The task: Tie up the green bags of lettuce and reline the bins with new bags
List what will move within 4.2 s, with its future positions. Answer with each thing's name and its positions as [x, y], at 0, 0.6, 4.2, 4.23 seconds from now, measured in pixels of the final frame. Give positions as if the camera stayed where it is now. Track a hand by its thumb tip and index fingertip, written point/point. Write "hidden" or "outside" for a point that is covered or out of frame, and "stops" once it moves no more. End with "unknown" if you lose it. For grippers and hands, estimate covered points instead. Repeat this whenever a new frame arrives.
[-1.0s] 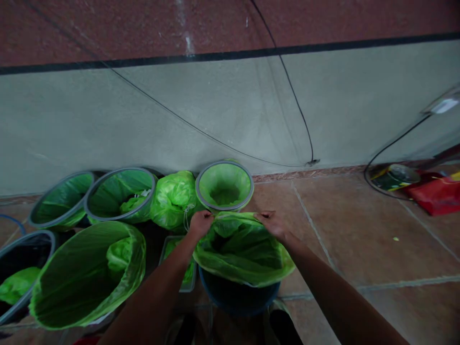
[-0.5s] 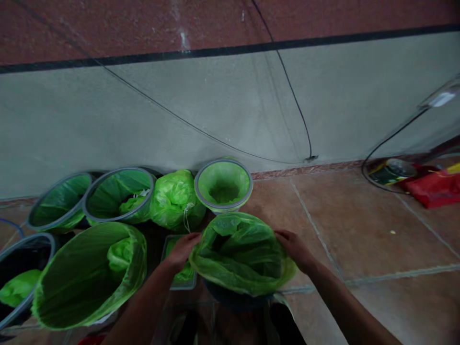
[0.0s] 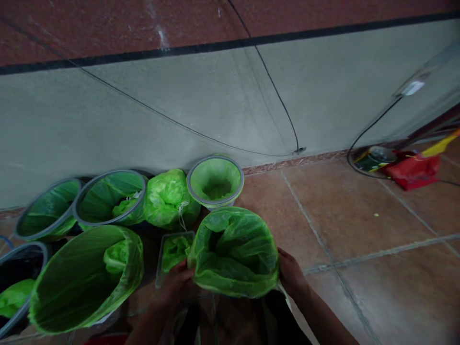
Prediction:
left hand: [203, 273]/[205, 264] [211, 293]/[215, 279] [200, 244]/[199, 227] [200, 245]/[198, 228]
right hand: [268, 252]/[265, 251] [274, 279]/[263, 276] [221, 250]/[220, 250] [223, 254]/[221, 251]

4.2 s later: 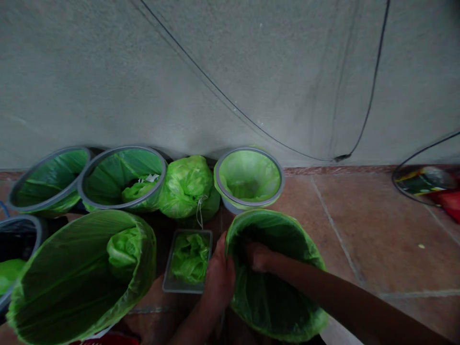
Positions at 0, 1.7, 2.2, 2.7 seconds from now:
green bin liner bag: [275, 276] [265, 282] [257, 289] [261, 286]
dark blue bin: [275, 282] [265, 288] [257, 295] [261, 291]
left hand: [230, 254]/[227, 231] [223, 262]/[210, 241] [245, 232]/[246, 215] [248, 232]/[255, 213]

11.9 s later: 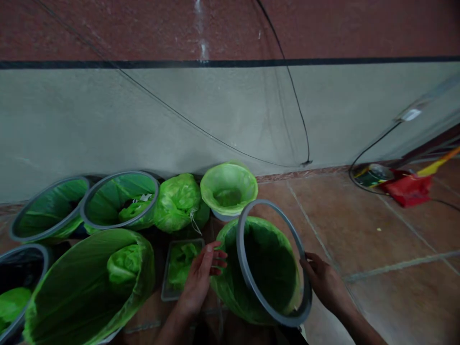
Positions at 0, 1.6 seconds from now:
left hand: [211, 245]/[220, 246] [215, 261]/[214, 258]

